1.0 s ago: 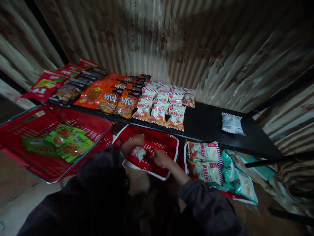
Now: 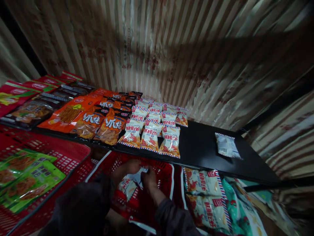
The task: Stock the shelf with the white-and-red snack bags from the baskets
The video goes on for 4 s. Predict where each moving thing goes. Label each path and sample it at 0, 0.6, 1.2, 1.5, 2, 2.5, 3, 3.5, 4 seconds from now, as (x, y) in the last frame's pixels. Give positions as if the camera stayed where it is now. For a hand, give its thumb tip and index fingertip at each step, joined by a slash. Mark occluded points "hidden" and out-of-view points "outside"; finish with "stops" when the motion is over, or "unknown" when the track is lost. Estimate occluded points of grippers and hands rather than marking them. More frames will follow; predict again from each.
white-and-red snack bag: (139, 176) (169, 177) (185, 170) (183, 177) (190, 137) (186, 136) (188, 138) (188, 139) (187, 143)
left hand: (144, 167)/(144, 167) (167, 173)/(161, 169) (179, 172)/(179, 163) (194, 169)/(190, 166) (197, 133)/(189, 130) (192, 131)/(186, 128) (186, 124)/(183, 130) (182, 126)/(176, 139) (187, 126)/(174, 142)
right hand: (143, 174)/(142, 167) (179, 167)/(177, 147) (195, 158)/(190, 144) (196, 160)/(191, 143) (197, 146)/(193, 130) (189, 149)/(186, 137) (188, 152)/(185, 141) (187, 152)/(185, 140) (202, 145)/(198, 132)

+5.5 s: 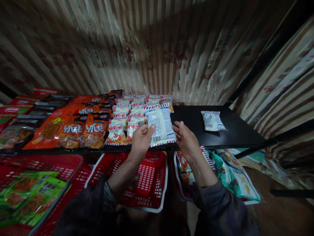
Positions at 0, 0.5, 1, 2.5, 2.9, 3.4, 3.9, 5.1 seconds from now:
white-and-red snack bag: (160, 125) (154, 122) (154, 122) (142, 140) (151, 136) (163, 131) (159, 124) (154, 126)
left hand: (158, 125)/(155, 131) (151, 121)/(150, 128) (151, 122)/(149, 127) (132, 117)/(130, 119) (132, 116)/(130, 118) (141, 118)/(138, 117) (136, 116)/(134, 116) (133, 116)/(129, 116)
right hand: (179, 121)/(174, 123) (154, 139)/(159, 138) (160, 134)/(162, 134) (159, 142)/(160, 142) (171, 137)/(174, 139) (185, 137)/(185, 136) (180, 142)/(175, 142) (170, 146)/(165, 146)

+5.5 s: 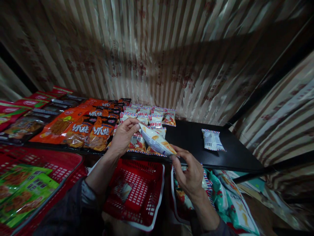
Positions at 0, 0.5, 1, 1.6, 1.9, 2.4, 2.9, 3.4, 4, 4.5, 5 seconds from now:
white-and-red snack bag: (156, 141) (158, 145) (156, 150) (155, 141) (160, 139) (157, 140) (156, 143) (154, 145) (158, 141) (160, 140) (157, 138)
left hand: (143, 126)/(139, 125) (144, 127)/(141, 127) (147, 132)/(143, 131) (141, 133)/(141, 133) (144, 132)/(142, 134) (142, 128)/(139, 130) (141, 130)/(140, 132) (143, 128)/(139, 131) (146, 128)/(145, 130) (159, 137)/(158, 140) (157, 136)/(156, 136)
right hand: (174, 157)/(172, 157) (176, 153)/(177, 155) (175, 151)/(176, 142) (171, 154)/(168, 156) (170, 152)/(169, 164) (161, 157)/(161, 158) (170, 152)/(169, 153) (168, 155)/(169, 161) (169, 153)/(172, 160) (170, 152)/(172, 158) (168, 151)/(169, 158)

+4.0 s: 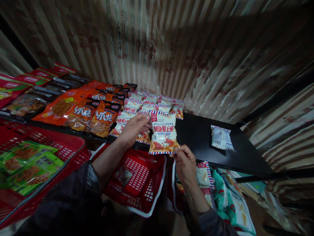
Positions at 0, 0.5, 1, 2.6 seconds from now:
white-and-red snack bag: (163, 133) (165, 132) (162, 130) (182, 138)
left hand: (151, 117)/(150, 120) (165, 129)/(164, 132) (164, 128)/(162, 128) (184, 137)/(176, 136)
right hand: (174, 147)/(176, 155) (175, 146)/(177, 153) (173, 145)/(173, 152) (190, 144)/(184, 142)

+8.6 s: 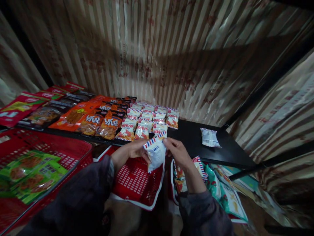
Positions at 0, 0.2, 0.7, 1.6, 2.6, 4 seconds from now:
white-and-red snack bag: (156, 151) (169, 141) (176, 136) (179, 133) (177, 144) (172, 128)
right hand: (163, 140)/(162, 148) (179, 128)/(177, 141) (186, 126)/(182, 136) (190, 128)/(188, 135) (186, 132)/(185, 133) (193, 127)/(195, 125)

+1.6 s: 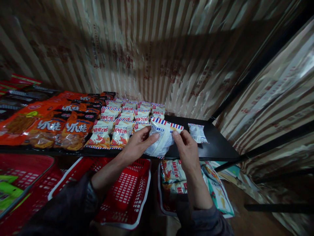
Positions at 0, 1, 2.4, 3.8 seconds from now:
white-and-red snack bag: (162, 138) (161, 151) (154, 131) (140, 131)
left hand: (161, 136)/(162, 132) (158, 150)/(159, 150) (142, 141)/(140, 139) (137, 132)/(137, 135)
right hand: (174, 132)/(173, 138) (170, 135)/(170, 136) (178, 129)/(180, 124) (153, 139)/(157, 141)

